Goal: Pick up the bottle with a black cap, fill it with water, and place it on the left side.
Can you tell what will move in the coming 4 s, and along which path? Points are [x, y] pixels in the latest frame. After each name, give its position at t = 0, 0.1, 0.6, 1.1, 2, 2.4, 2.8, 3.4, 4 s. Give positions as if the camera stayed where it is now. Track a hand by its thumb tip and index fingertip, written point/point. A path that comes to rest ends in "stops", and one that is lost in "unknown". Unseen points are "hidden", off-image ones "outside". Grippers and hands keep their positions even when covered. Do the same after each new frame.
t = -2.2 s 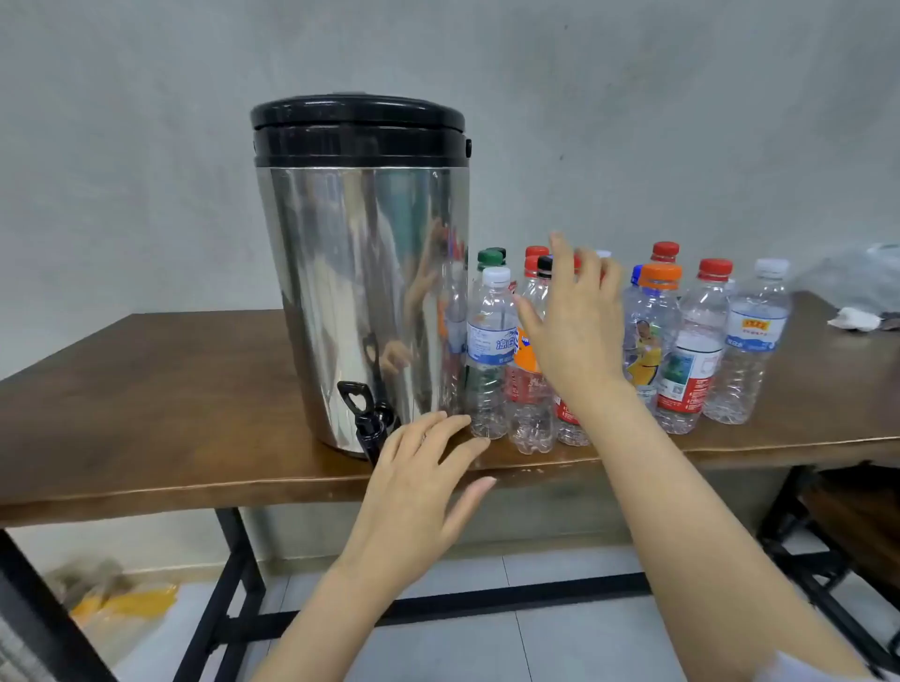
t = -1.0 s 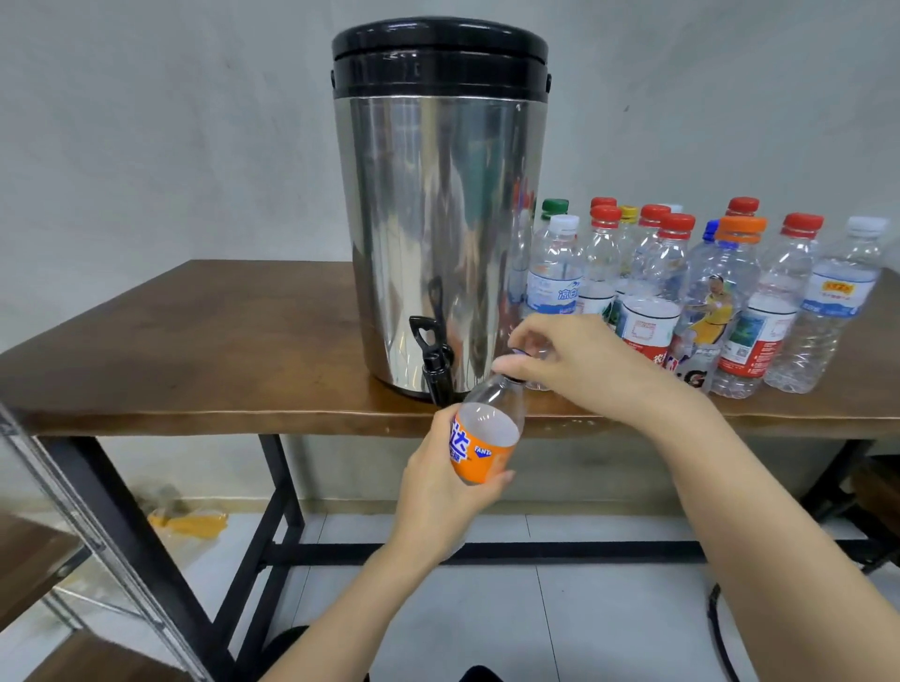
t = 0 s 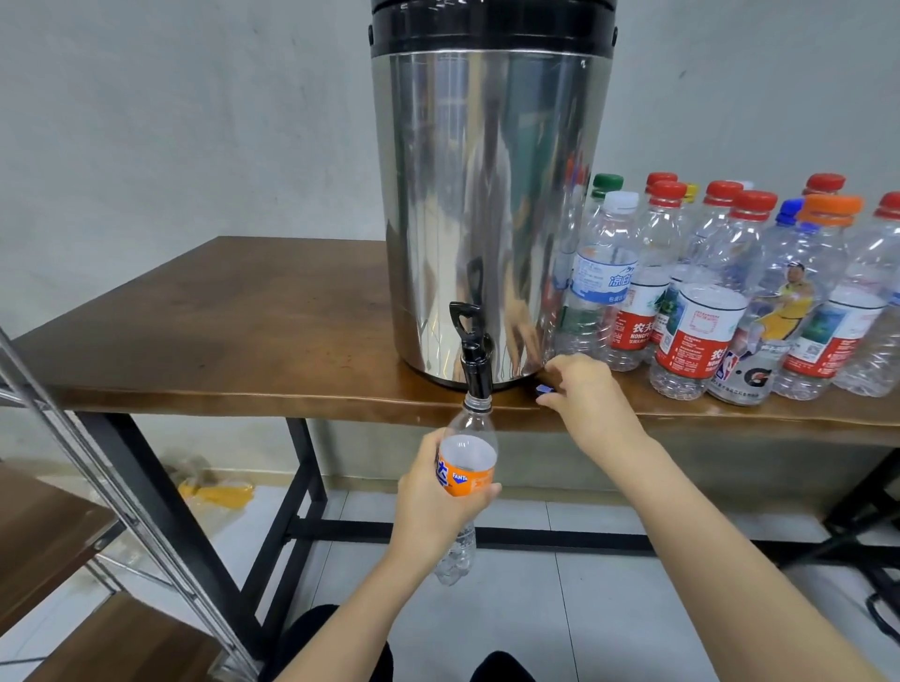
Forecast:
black dispenser tap lever: [467, 319] [467, 319] [471, 350] [483, 372] [495, 351] stops
left hand: [499, 488]/[462, 436] [500, 487]/[462, 435] [501, 489]/[467, 440] [504, 487]/[468, 438] [504, 481]/[469, 414] [505, 480]/[472, 414] [505, 481]/[473, 409] [502, 476]/[467, 401] [502, 481]/[469, 401]
right hand: [544, 392]/[549, 373] [540, 344]/[545, 339] [486, 345]/[490, 349] [450, 367]/[493, 373] [501, 360]/[504, 359] stops

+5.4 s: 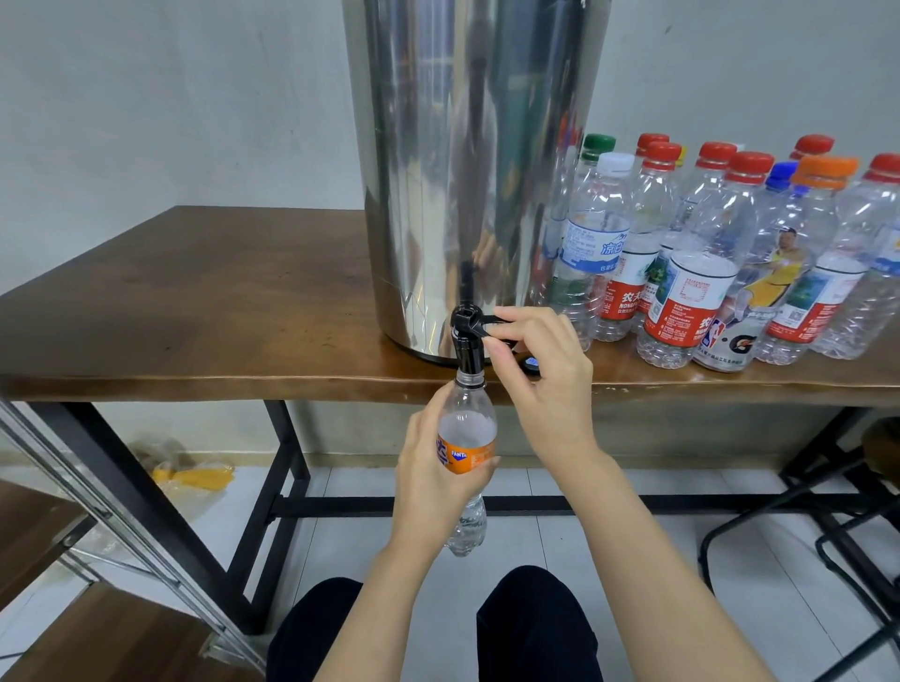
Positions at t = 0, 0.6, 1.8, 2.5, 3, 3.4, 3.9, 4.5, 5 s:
clear bottle with orange Fanta label: [465, 460] [466, 459] [466, 460] [467, 460] [466, 459] [465, 461] [448, 490] [397, 461] [349, 464]
black bottle cap: [530, 364] [530, 364] [530, 364] [530, 364] [530, 364] [530, 364] [529, 363] [412, 301] [340, 361]
black dispenser tap lever: [489, 323] [489, 323] [490, 324] [490, 324] [485, 322] [459, 293] stops
left hand: [499, 458]/[455, 384] [498, 460]/[455, 386] [499, 460]/[456, 386] [503, 461]/[457, 384] [499, 460]/[459, 382] [497, 462]/[456, 382] [476, 491]/[445, 413] [438, 466]/[389, 372] [392, 466]/[341, 373]
right hand: [493, 336]/[490, 336] [493, 336]/[490, 336] [493, 335]/[488, 333] [492, 335]/[489, 334] [480, 316]/[480, 316] [470, 278]/[464, 256] [510, 363]/[528, 358] [427, 316]/[400, 284] [355, 361]/[325, 350]

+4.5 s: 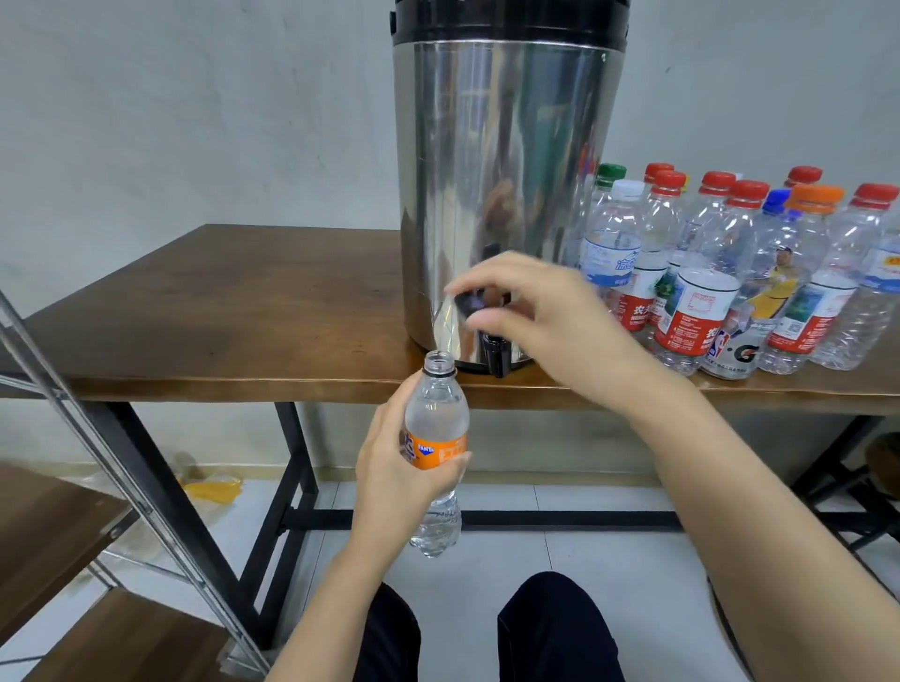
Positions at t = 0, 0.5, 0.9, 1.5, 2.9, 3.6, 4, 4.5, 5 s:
clear bottle with orange Fanta label: [436, 453] [390, 455] [374, 455] [346, 444] [319, 442] [311, 431] [213, 252] [228, 232] [229, 227]
black bottle cap: [468, 302] [393, 358] [374, 356] [340, 349] [296, 347] [294, 341] [147, 134] [196, 142] [200, 140]
left hand: [473, 458]/[429, 371] [432, 457]/[386, 372] [419, 454]/[372, 371] [390, 442]/[341, 364] [363, 440]/[312, 367] [354, 429]/[297, 355] [251, 239]/[154, 172] [258, 220]/[191, 168] [257, 239]/[195, 189]
right hand: [472, 318]/[449, 290] [402, 360]/[375, 350] [349, 365]/[386, 350] [318, 356]/[362, 346] [284, 355]/[328, 351] [307, 336]/[315, 327] [321, 333]/[330, 314] [305, 331]/[321, 320] [305, 330]/[323, 326]

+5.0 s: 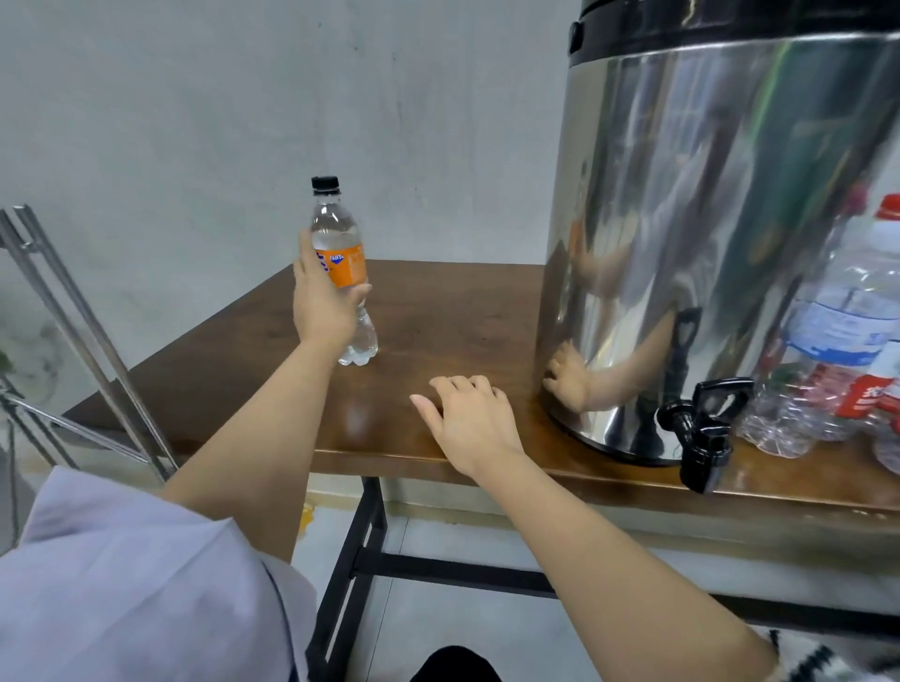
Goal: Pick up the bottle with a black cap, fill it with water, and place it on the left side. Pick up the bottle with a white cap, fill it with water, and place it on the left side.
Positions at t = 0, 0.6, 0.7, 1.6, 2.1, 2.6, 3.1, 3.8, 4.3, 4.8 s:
clear bottle with blue and white label: [830, 340] [830, 340] [830, 340] [844, 356] [816, 599] [717, 622] [689, 613] [656, 611] [654, 579] [654, 569]
white bottle cap: [886, 236] [886, 236] [886, 236] [866, 370] [851, 469] [801, 542] [800, 559] [796, 464] [758, 454] hidden
left hand: [368, 286]/[309, 234] [488, 379]/[500, 361] [573, 389]/[591, 368] [856, 513]/[861, 479] outside/[832, 530] outside/[776, 592] [789, 681]/[730, 566] [735, 648]/[681, 562] [728, 599]/[678, 542] [729, 586]/[663, 508]
right hand: [420, 394]/[434, 384] [546, 423]/[529, 390] [652, 437]/[623, 393] [856, 307]/[896, 224] [896, 599]/outside [791, 559]/[790, 542] [779, 580]/[765, 525] [770, 474]/[781, 448] [739, 461]/[765, 442] [702, 396]/[690, 363]

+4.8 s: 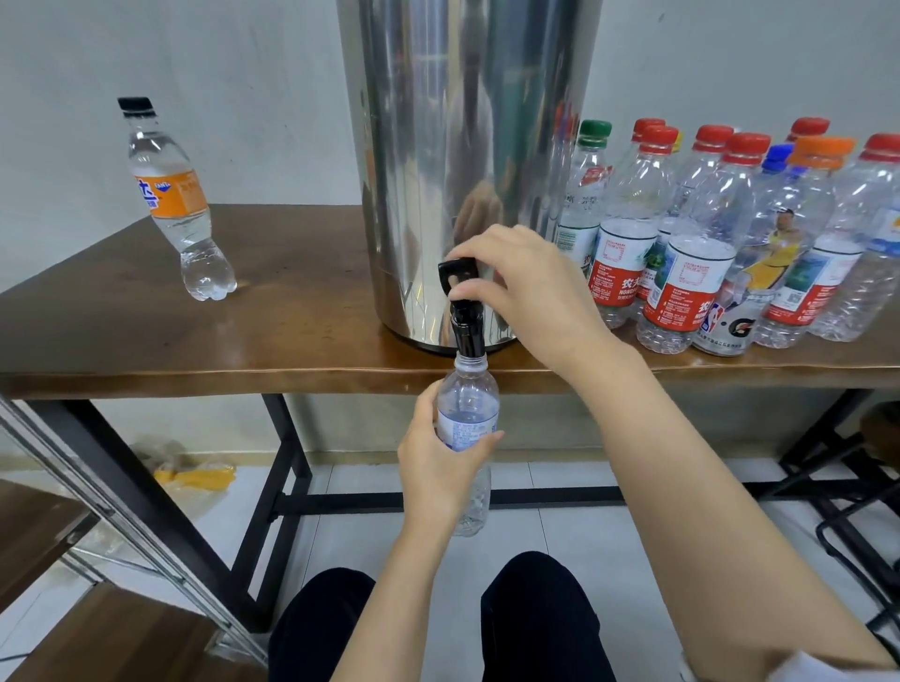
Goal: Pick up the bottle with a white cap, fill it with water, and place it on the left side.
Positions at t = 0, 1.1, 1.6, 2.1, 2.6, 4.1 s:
black dispenser tap lever: [458, 276] [498, 318] [496, 305] stops
left hand: [503, 435]/[457, 383] [504, 435]/[460, 382] [507, 427]/[459, 360] [500, 431]/[452, 364] stops
right hand: [450, 278]/[450, 255] [477, 329]/[485, 301] [499, 317]/[495, 314] stops

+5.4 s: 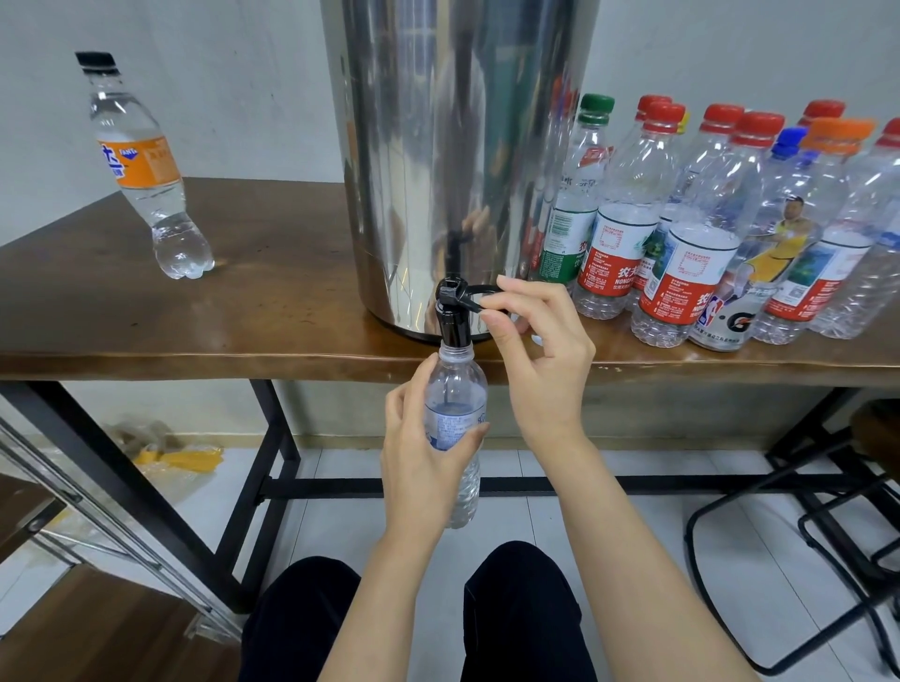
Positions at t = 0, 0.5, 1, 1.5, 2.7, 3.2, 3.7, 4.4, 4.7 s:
clear bottle with blue and white label: [454, 432] [454, 432] [453, 433] [453, 431] [452, 432] [452, 437] [438, 463] [347, 454] [329, 461]
white bottle cap: [536, 339] [536, 339] [536, 339] [536, 339] [536, 339] [536, 339] [545, 335] [300, 359] [259, 377]
black dispenser tap lever: [481, 294] [481, 295] [481, 295] [481, 294] [443, 270] [442, 260] stops
left hand: [484, 427]/[437, 356] [485, 429]/[437, 356] [485, 429]/[437, 355] [487, 428]/[438, 357] [484, 425]/[441, 355] [481, 435]/[444, 360] [471, 461]/[437, 384] [389, 448]/[332, 357] [373, 454]/[312, 361]
right hand: [490, 308]/[484, 299] [492, 308]/[486, 300] [494, 309]/[485, 300] [492, 311]/[486, 300] [411, 247]/[413, 260] [526, 297]/[539, 274] [535, 333]/[536, 319] [362, 340]/[325, 329] [319, 363]/[311, 347]

